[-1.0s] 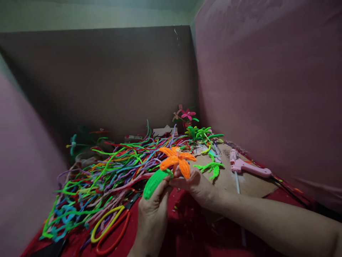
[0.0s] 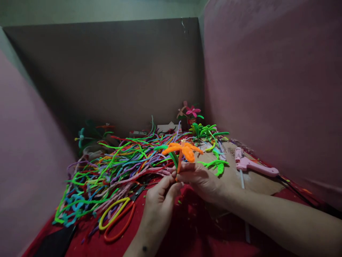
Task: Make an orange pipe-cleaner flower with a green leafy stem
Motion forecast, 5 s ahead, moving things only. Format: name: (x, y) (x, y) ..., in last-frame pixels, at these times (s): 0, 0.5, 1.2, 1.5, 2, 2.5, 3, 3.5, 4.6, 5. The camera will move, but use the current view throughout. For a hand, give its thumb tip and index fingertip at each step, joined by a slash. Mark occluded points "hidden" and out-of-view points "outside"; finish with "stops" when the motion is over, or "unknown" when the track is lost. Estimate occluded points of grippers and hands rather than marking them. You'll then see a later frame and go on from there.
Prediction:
left hand: (181, 184)/(183, 186) (176, 181)/(177, 190) (179, 182)/(179, 192) (174, 185)/(178, 179) (176, 180)/(177, 185) (179, 181)/(181, 184) (176, 185)/(180, 186) (178, 185)/(180, 185) (178, 183)/(179, 188) (179, 185)/(181, 193)
right hand: (178, 179)/(175, 175) (177, 180)/(169, 176) (179, 178)/(173, 173) (176, 178)/(171, 175) (174, 180)/(172, 179) (177, 179)/(171, 179) (176, 179)/(175, 183) (178, 185)/(173, 179) (178, 178)/(175, 174) (178, 183)/(170, 178)

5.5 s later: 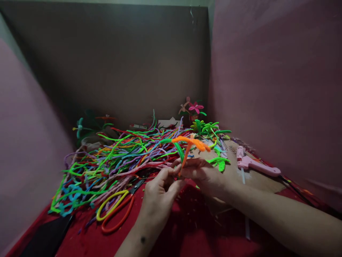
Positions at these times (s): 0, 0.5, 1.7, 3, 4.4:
left hand: (183, 181)/(183, 175) (175, 180)/(179, 172) (178, 178)/(181, 180) (188, 180)/(191, 181) (183, 179)/(186, 178)

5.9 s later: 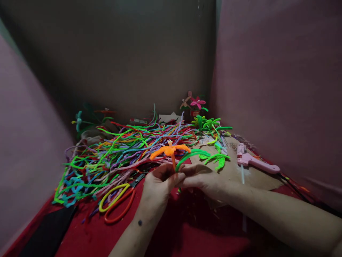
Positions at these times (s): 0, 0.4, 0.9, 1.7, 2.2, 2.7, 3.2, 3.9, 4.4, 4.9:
orange pipe-cleaner flower with green leaf: (172, 153) (171, 157) (169, 155) (168, 152) (171, 150) (171, 149) (164, 152) (165, 152) (164, 153) (166, 149)
left hand: (185, 174)/(180, 173) (180, 175)/(180, 179) (180, 175)/(178, 188) (178, 173)/(175, 169) (181, 173)/(178, 174) (180, 172)/(182, 171) (180, 174)/(177, 180) (180, 172)/(178, 173) (178, 175)/(179, 182) (181, 170)/(177, 173)
right hand: (178, 185)/(181, 187) (176, 187)/(179, 192) (178, 190)/(178, 197) (180, 182)/(178, 186) (177, 177)/(176, 185) (178, 180)/(173, 186) (178, 184)/(180, 196) (177, 178)/(177, 191) (178, 186)/(170, 200) (178, 179)/(175, 194)

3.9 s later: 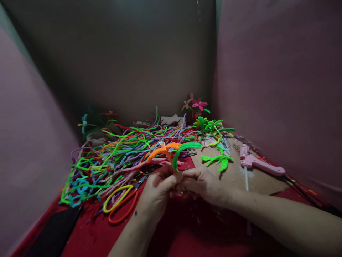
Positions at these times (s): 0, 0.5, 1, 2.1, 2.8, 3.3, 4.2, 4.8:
orange pipe-cleaner flower with green leaf: (167, 153) (166, 154) (168, 151) (166, 151) (161, 153) (164, 150) (172, 150) (182, 159)
small white perforated spool: hidden (186, 196) hidden hidden hidden (191, 190) (192, 193) (194, 195)
left hand: (182, 174)/(181, 175) (180, 176)/(181, 183) (183, 172)/(179, 175) (183, 176)/(181, 178) (182, 171)/(180, 183) (178, 169)/(180, 172) (177, 173)/(182, 170) (189, 175)/(189, 182)
right hand: (179, 180)/(179, 193) (181, 187)/(172, 201) (180, 181)/(178, 196) (182, 182)/(177, 194) (180, 178)/(176, 193) (182, 182)/(179, 195) (180, 186)/(180, 204) (185, 184)/(186, 199)

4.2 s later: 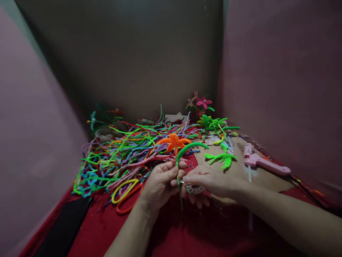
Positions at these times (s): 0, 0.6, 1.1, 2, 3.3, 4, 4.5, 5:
orange pipe-cleaner flower with green leaf: (176, 146) (186, 156) (187, 155) (188, 155) (190, 154) (192, 153) (190, 155) (192, 155)
scissors with red and yellow handles: (130, 192) (130, 192) (138, 189) (124, 203) (184, 226) (182, 216) (157, 206) (140, 198)
small white perforated spool: (195, 188) (197, 190) (199, 187) (201, 183) (201, 183) (202, 182) (201, 176) (202, 177)
left hand: (181, 168)/(185, 166) (193, 171)/(192, 178) (130, 191)/(136, 181) (127, 199)/(125, 199) (190, 222)/(193, 207) (192, 217)/(186, 220) unknown
right hand: (183, 181)/(184, 198) (188, 180)/(189, 194) (188, 182)/(190, 189) (191, 178)/(191, 180) (189, 170)/(190, 182) (195, 180)/(194, 189) (195, 169)/(189, 173) (194, 170)/(187, 174)

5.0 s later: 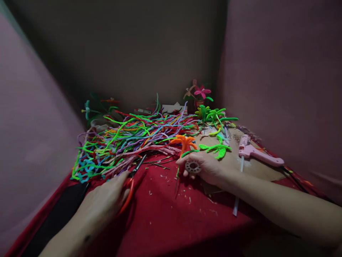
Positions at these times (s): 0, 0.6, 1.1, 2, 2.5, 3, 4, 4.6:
orange pipe-cleaner flower with green leaf: (184, 146) (185, 145) (186, 141) (175, 142) (177, 142) (176, 141) (175, 142) (163, 130)
scissors with red and yellow handles: (130, 186) (122, 183) stops
small white perforated spool: (193, 166) (193, 166) (193, 166) hidden hidden (188, 176) (203, 162) (206, 177)
left hand: (130, 187)/(133, 179) (176, 177)/(176, 174) (178, 166)/(181, 171) (167, 161)/(167, 160) (178, 173)/(186, 166) (174, 178)/(181, 173) (169, 160)/(168, 160) (172, 155)/(171, 159)
right hand: (185, 160)/(178, 164) (186, 161)/(179, 164) (187, 161)/(179, 163) (185, 163)/(176, 169) (185, 173)/(183, 181) (181, 171)/(181, 181) (192, 174)/(193, 166) (185, 164)/(178, 159)

